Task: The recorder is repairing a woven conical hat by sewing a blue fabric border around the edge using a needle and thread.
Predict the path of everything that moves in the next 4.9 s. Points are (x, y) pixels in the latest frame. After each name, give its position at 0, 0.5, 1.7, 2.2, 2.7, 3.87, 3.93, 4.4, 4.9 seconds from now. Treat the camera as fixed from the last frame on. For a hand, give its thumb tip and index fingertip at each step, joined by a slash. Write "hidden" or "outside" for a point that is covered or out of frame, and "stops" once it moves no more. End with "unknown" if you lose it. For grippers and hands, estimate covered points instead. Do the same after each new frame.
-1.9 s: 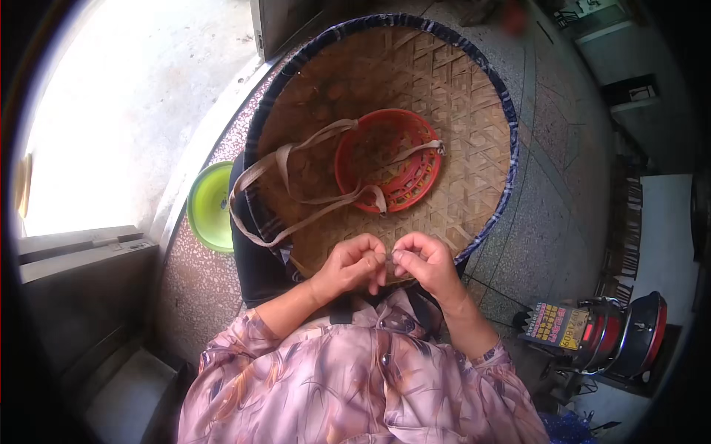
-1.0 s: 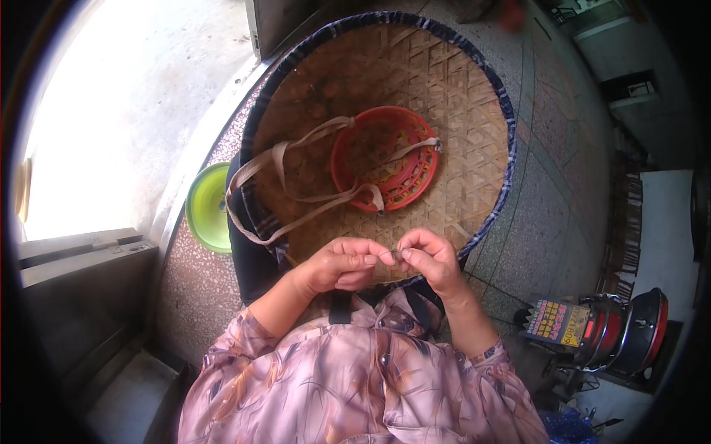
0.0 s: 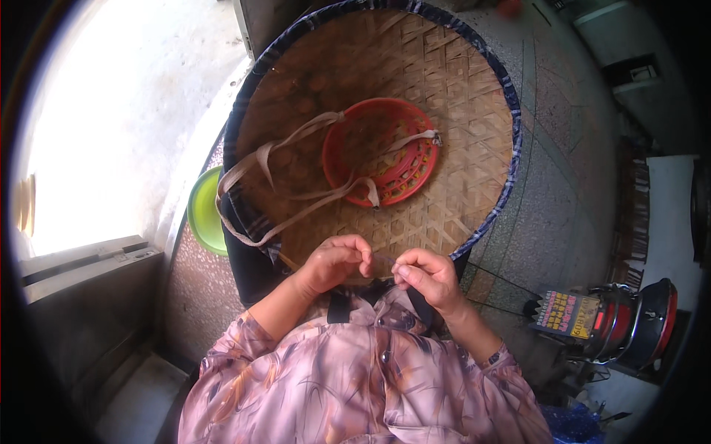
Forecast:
sewing needle and thread: (384, 270) (418, 328) (364, 265) (370, 290) (378, 293) (352, 234) (352, 233) (379, 250) (396, 254)
left hand: (355, 256)/(366, 256) (398, 357)/(411, 363) (357, 271)/(362, 273) (357, 304)/(367, 308) (347, 298)/(356, 302) (336, 213)/(345, 213) (336, 213)/(345, 213) (349, 232)/(356, 232) (359, 243)/(360, 251)
right hand: (403, 271)/(399, 277) (432, 319)/(420, 317) (377, 262)/(364, 263) (377, 283)/(366, 289) (398, 282)/(392, 288) (367, 247)/(364, 251) (368, 248)/(365, 253) (406, 260)/(399, 258) (444, 257)/(438, 254)

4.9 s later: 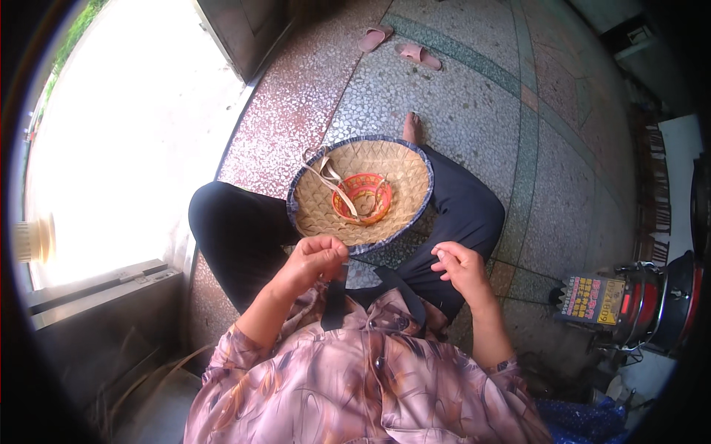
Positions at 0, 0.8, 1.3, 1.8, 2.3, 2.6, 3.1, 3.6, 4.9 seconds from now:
sewing needle and thread: (384, 255) (358, 275) (349, 259) (356, 237) (365, 240) (371, 242) (376, 243) (370, 241) (368, 244)
left hand: (341, 249)/(345, 256) (335, 269)/(343, 278) (331, 267)/(336, 270) (340, 234)/(346, 235) (347, 234)/(355, 212) (368, 251)/(372, 247) (367, 248)/(374, 248) stops
right hand: (439, 254)/(434, 251) (373, 279)/(368, 275) (361, 253)/(357, 250) (363, 239)/(358, 238) (371, 238)/(367, 236) (375, 240)/(370, 237) (386, 240)/(381, 238) (383, 244)/(377, 237) (379, 247)/(373, 239)

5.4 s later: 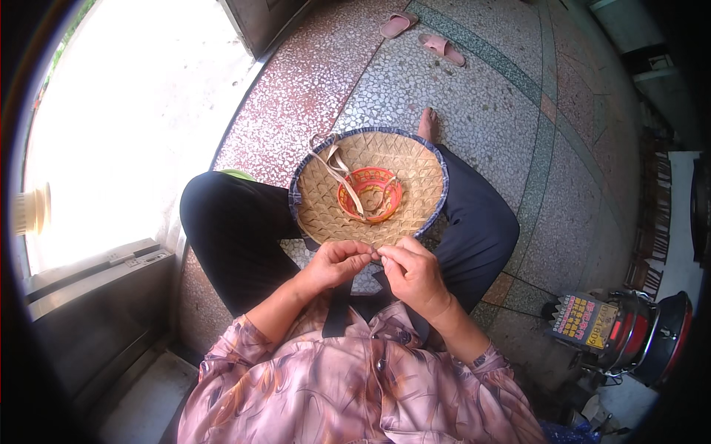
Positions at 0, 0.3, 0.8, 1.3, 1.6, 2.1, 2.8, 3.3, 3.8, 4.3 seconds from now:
sewing needle and thread: (375, 253) (376, 255) (379, 263) (381, 300) (390, 280) (377, 249) (371, 237) (358, 246) stops
left hand: (371, 257)/(379, 256) (371, 259)/(379, 257) (372, 264)/(382, 264) (379, 285)/(395, 269) (378, 284)/(389, 276) (368, 262)/(372, 248) (351, 242)/(357, 243) stops
right hand: (388, 257)/(384, 251) (387, 257)/(383, 251) (387, 266)/(385, 266) (387, 310)/(384, 307) (406, 288)/(398, 287) (391, 249)/(382, 250) (388, 234)/(387, 231) (369, 251)/(368, 248) stops

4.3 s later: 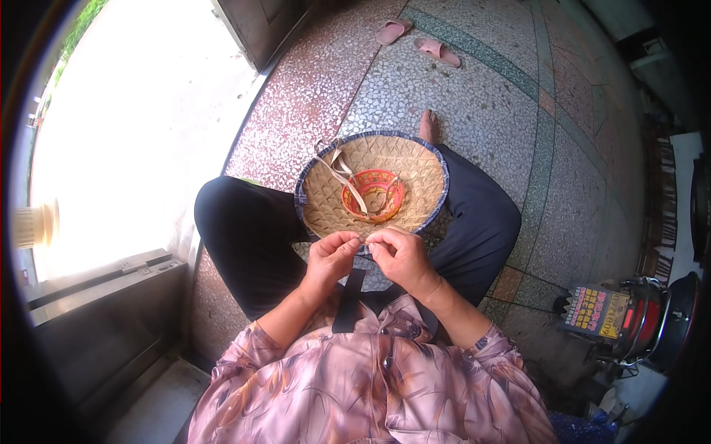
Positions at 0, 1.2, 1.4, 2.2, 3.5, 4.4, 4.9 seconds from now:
sewing needle and thread: (363, 241) (371, 236) (363, 229) (357, 250) (349, 245) (351, 251) (367, 249)
left hand: (355, 239)/(360, 239) (365, 249)/(370, 243) (357, 252)/(359, 242) (361, 261)/(376, 270) (318, 245)/(327, 261) (352, 263)/(354, 262) (348, 255)/(352, 258)
right hand: (374, 244)/(372, 243) (378, 229)/(377, 224) (373, 228)/(370, 221) (365, 247)/(363, 244) (375, 244)/(369, 246) (352, 245)/(351, 247) (383, 242)/(384, 246)

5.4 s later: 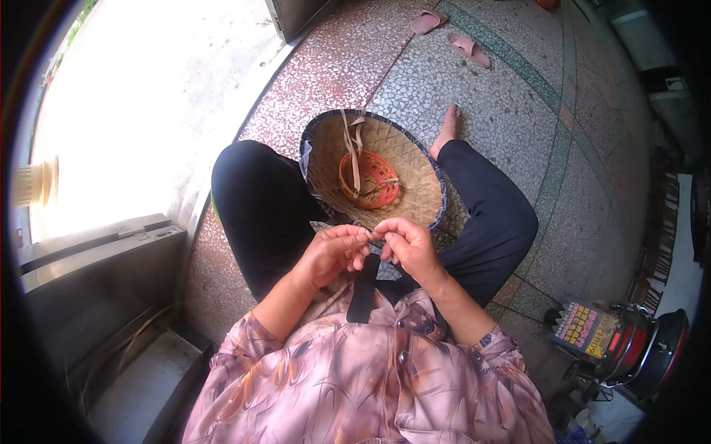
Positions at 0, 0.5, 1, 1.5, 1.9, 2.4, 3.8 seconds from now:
sewing needle and thread: (372, 235) (377, 260) (381, 254) (384, 246) (393, 245) (389, 239) (394, 239)
left hand: (360, 235)/(368, 238) (367, 252)/(376, 256) (370, 247)/(379, 245) (374, 243)/(384, 242) (384, 254)/(391, 252) (381, 247)/(385, 242) (383, 249)/(396, 249)
right hand: (387, 234)/(379, 230) (385, 275)/(382, 271) (387, 270)/(386, 272) (388, 251)/(387, 254) (396, 238)/(395, 240) (396, 233)/(396, 235) (393, 232)/(394, 235)

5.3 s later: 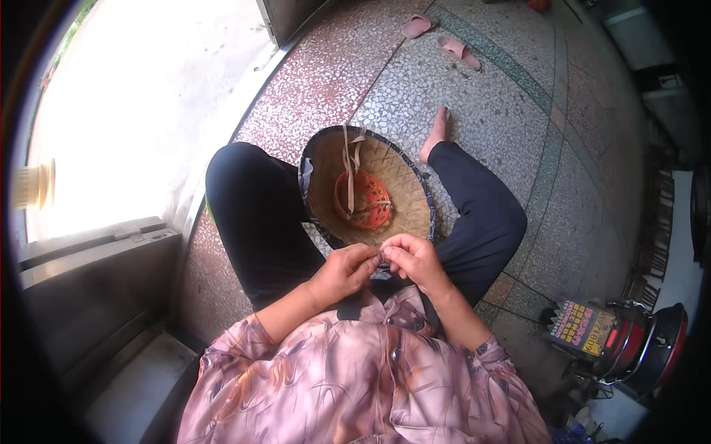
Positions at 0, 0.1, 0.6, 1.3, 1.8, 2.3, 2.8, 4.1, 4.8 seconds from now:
left hand: (378, 263)/(379, 258) (377, 261)/(377, 259) (374, 263)/(373, 258) (375, 262)/(374, 259) (377, 258)/(377, 259) (377, 258)/(378, 261) (377, 260)/(377, 262) (368, 250)/(370, 254) (376, 259)/(372, 272)
right hand: (387, 249)/(382, 248) (385, 252)/(382, 251) (381, 258)/(380, 255) (383, 255)/(383, 254) (382, 253)/(382, 252) (382, 253)/(383, 252) (382, 256)/(383, 254) (380, 252)/(378, 252) (386, 256)/(396, 262)

